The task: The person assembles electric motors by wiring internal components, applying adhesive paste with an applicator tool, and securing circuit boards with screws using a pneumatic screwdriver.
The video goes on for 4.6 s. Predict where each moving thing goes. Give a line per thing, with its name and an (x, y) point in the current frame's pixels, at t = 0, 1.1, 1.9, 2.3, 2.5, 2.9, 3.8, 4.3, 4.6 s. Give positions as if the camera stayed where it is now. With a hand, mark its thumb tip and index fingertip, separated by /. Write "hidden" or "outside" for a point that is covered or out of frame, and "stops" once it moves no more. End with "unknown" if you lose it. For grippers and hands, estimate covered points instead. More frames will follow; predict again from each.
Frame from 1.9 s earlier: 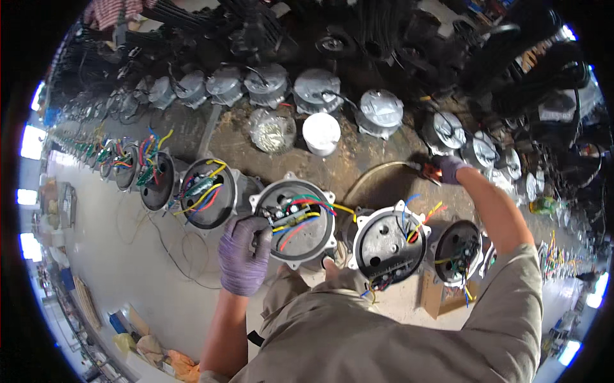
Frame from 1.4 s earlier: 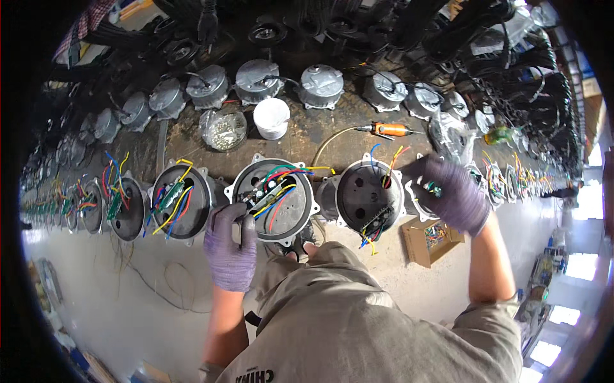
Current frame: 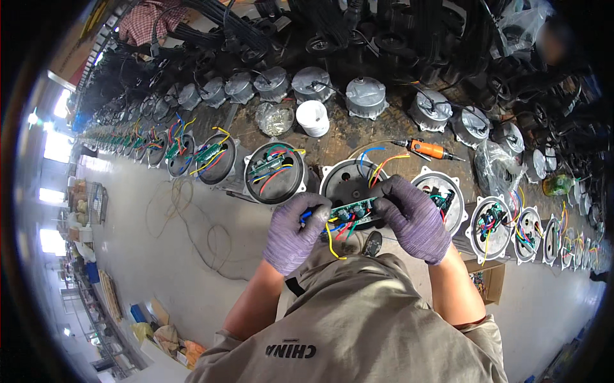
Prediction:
green circuit board with colored wires: (351, 212) (325, 205) (332, 210) (324, 219) (317, 227) (249, 215) (217, 190) (223, 134) (251, 96)
plastic paste applicator: hidden hidden hidden hidden hidden hidden (326, 106) (330, 88) (324, 78)
left hand: (326, 209)/(324, 203) (323, 219)/(323, 200) (322, 228)/(319, 212) (323, 229)/(319, 206) (316, 237)/(319, 213) (245, 229)/(260, 209) (213, 200)/(220, 189) (217, 146)/(228, 139) (248, 105)/(253, 99)
right hand: (380, 206)/(378, 200) (348, 223)/(335, 196) (342, 222)/(334, 192) (339, 197)/(339, 203) (326, 185)/(324, 188) (312, 119)/(312, 109) (335, 97)/(337, 101) (354, 84)/(349, 82) (351, 77)/(345, 76)

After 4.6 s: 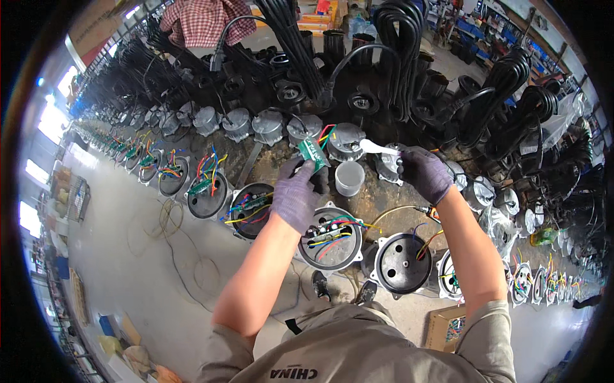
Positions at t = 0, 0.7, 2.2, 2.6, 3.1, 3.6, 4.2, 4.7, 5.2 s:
green circuit board with colored wires: (313, 154) (332, 148) (341, 174) (340, 176) (331, 180) (326, 186) (331, 190) (324, 185) (317, 200)
plastic paste applicator: (379, 148) (364, 149) (369, 162) (370, 166) (382, 182) (367, 186) (355, 196) (379, 212) (371, 219)
left hand: (309, 163)/(312, 157) (324, 155)/(335, 152) (343, 193)/(342, 180) (337, 190)/(341, 181) (328, 195)/(334, 184) (335, 204)/(322, 192) (335, 207)/(323, 199) (332, 201)/(316, 192) (315, 222)/(316, 204)
right hand: (405, 153)/(399, 150) (395, 155)/(388, 146) (402, 171)/(396, 166) (400, 179)/(393, 174) (420, 188)/(412, 186) (399, 223)/(405, 204) (380, 237)/(385, 212) (401, 252)/(404, 234) (411, 255)/(415, 238)

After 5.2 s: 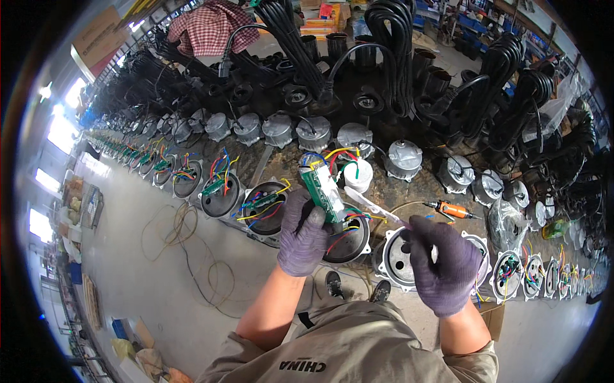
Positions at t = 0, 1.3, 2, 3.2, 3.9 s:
green circuit board with colored wires: (322, 191) (339, 204) (335, 205) (341, 220) (361, 233)
plastic paste applicator: (373, 207) (380, 189) (379, 198) hidden hidden
left hand: (320, 211)/(322, 196) (331, 219)/(335, 204) (322, 220)/(330, 202) (340, 242)/(332, 217) (363, 257)/(350, 230)
right hand: (414, 241)/(416, 223) (416, 203)/(414, 190) (414, 212)/(411, 194) (441, 196)/(434, 186) (442, 253)/(436, 239)

